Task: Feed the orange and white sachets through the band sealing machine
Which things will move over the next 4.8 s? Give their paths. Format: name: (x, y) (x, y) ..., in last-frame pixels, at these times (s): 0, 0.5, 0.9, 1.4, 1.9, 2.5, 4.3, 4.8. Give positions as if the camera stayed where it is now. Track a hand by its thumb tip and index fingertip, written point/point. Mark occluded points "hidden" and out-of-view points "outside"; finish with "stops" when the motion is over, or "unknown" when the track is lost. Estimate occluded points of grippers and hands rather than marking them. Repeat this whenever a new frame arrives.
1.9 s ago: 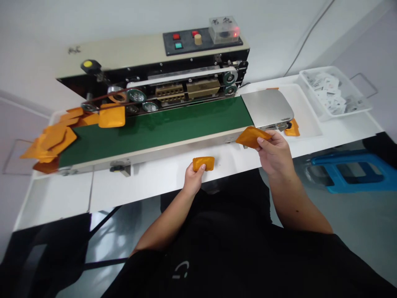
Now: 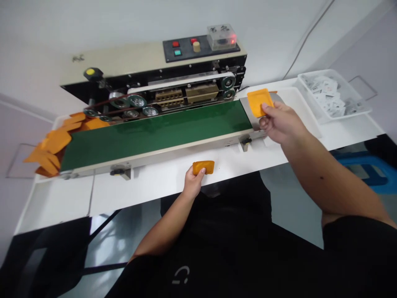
orange sachet: (261, 103) (246, 92) (235, 95) (67, 135) stops
orange sachet: (203, 167) (204, 168) (204, 168) (205, 166) (208, 166) (218, 169) (198, 101) (198, 101)
orange sachet: hidden hidden hidden hidden hidden hidden (294, 127) (306, 124)
left hand: (204, 169)/(202, 166) (204, 170)/(204, 166) (204, 169)/(203, 167) (203, 169)/(203, 163) (209, 171)/(209, 168) (216, 172)/(214, 168) (209, 176)/(210, 174) (213, 180)/(213, 179)
right hand: (260, 104)/(263, 105) (249, 95)/(249, 93) (238, 95)/(240, 94) (229, 166)/(229, 165) (212, 174)/(214, 174) (224, 174)/(224, 178) (288, 120)/(293, 121) unknown

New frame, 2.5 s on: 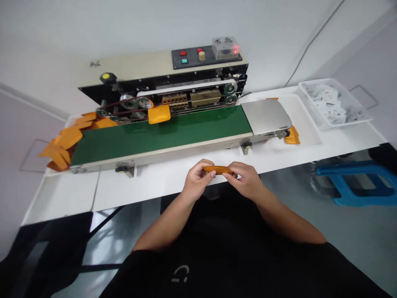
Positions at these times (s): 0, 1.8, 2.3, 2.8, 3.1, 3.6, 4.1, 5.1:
orange sachet: (218, 170) (202, 105) (202, 105) (202, 105) (202, 105) (202, 105) (202, 105) hidden
orange sachet: hidden (294, 133) (306, 129) (324, 123) (245, 179) (233, 168) (237, 166) (258, 116)
orange sachet: hidden hidden hidden (340, 132) (233, 180) (226, 183) (229, 185) (219, 189)
left hand: (216, 172)/(215, 169) (209, 176)/(210, 174) (212, 180)/(213, 180) (214, 182)/(214, 181) (234, 187)/(231, 173) (223, 186)/(226, 184) (224, 188)/(231, 189) (216, 192)/(222, 192)
right hand: (224, 174)/(224, 179) (289, 125)/(294, 127) unknown

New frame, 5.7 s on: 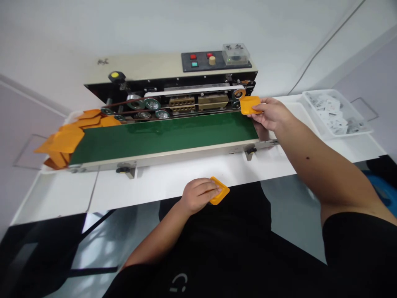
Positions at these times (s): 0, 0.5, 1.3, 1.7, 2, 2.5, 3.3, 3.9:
orange sachet: (250, 105) (232, 108) (232, 108) (232, 108) (232, 108) (232, 108) (232, 108) hidden
orange sachet: (218, 190) (218, 189) (224, 181) (235, 167) (223, 177) (233, 174) (266, 129) (254, 103)
left hand: (216, 194)/(222, 193) (215, 191)/(220, 188) (220, 185)/(228, 184) (223, 186)/(219, 170) (225, 183)/(222, 174) (224, 181)/(221, 177) (218, 180)/(218, 178) (214, 179)/(215, 178)
right hand: (252, 110)/(257, 102) (254, 115)/(261, 111) (236, 185)/(234, 188) (242, 175)/(243, 177) (230, 186)/(229, 185) (237, 177)/(239, 177) (264, 133)/(269, 128) (254, 108)/(257, 102)

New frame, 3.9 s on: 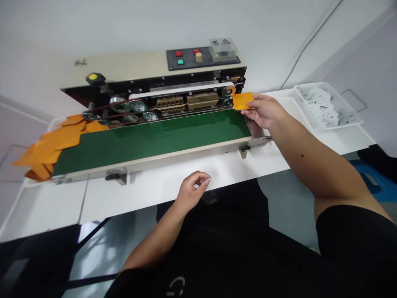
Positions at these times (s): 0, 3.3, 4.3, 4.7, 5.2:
orange sachet: (243, 101) (98, 129) hidden hidden hidden
bunch of orange sachets: hidden hidden (338, 104) (251, 171) (213, 183)
left hand: (208, 180)/(209, 179) (211, 180)/(212, 181) (277, 167)/(269, 161) (246, 163)/(247, 158) (214, 179)/(211, 171)

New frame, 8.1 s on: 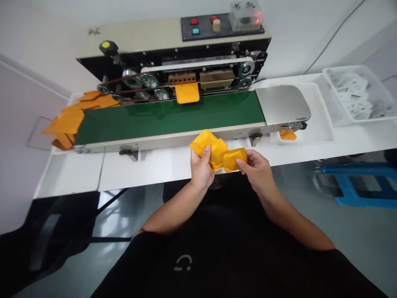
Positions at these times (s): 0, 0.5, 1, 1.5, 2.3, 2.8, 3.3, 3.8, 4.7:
bunch of orange sachets: (209, 149) (203, 158) (201, 157) (202, 155) (203, 156) (218, 150) (205, 150) (201, 153) (200, 155)
orange sachet: (234, 160) (261, 143) (270, 94) (261, 83) (227, 85) stops
orange sachet: hidden hidden hidden hidden hidden (228, 157) (256, 129) (267, 83) (236, 85)
left hand: (210, 145)/(205, 141) (201, 152)/(197, 148) (200, 152)/(196, 150) (200, 150)/(197, 147) (201, 151)/(198, 148) (217, 146)/(214, 144) (200, 145)/(199, 142) (197, 149)/(195, 147) (196, 149)/(195, 148)
right hand: (236, 159)/(238, 157) (264, 139)/(266, 136) (272, 95)/(277, 94) (263, 90)/(269, 78) (242, 134)/(247, 125) (229, 160)/(234, 148) (260, 133)/(264, 132) (272, 90)/(277, 83) (257, 98)/(261, 91)

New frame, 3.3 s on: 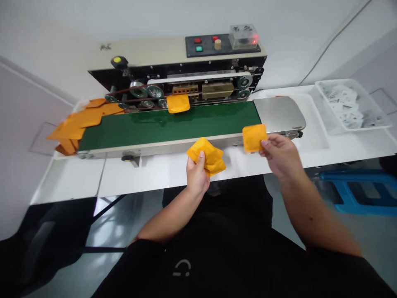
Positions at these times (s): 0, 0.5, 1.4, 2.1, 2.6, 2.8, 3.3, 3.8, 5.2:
bunch of orange sachets: (207, 156) (202, 160) (202, 161) (226, 163) (232, 167) (234, 167) (228, 168) (221, 170) (215, 168)
orange sachet: (255, 137) (265, 95) (236, 96) (236, 96) (236, 96) (236, 96) (236, 96) (236, 96) hidden
orange sachet: hidden hidden hidden (227, 158) (234, 161) (240, 160) (246, 152) (266, 133) (262, 95)
left hand: (202, 152)/(200, 149) (198, 155)/(197, 154) (198, 156)/(197, 154) (228, 159)/(221, 156) (233, 164)/(226, 157) (232, 162)/(225, 155) (227, 161)/(221, 155) (219, 163)/(215, 158) (214, 161)/(209, 158)
right hand: (259, 141)/(263, 140) (270, 101)/(273, 95) (255, 108)/(259, 102) (230, 173)/(229, 168) (239, 167)/(236, 169) (245, 164)/(241, 166) (252, 158)/(251, 161) (262, 145)/(267, 138) (268, 96)/(272, 93)

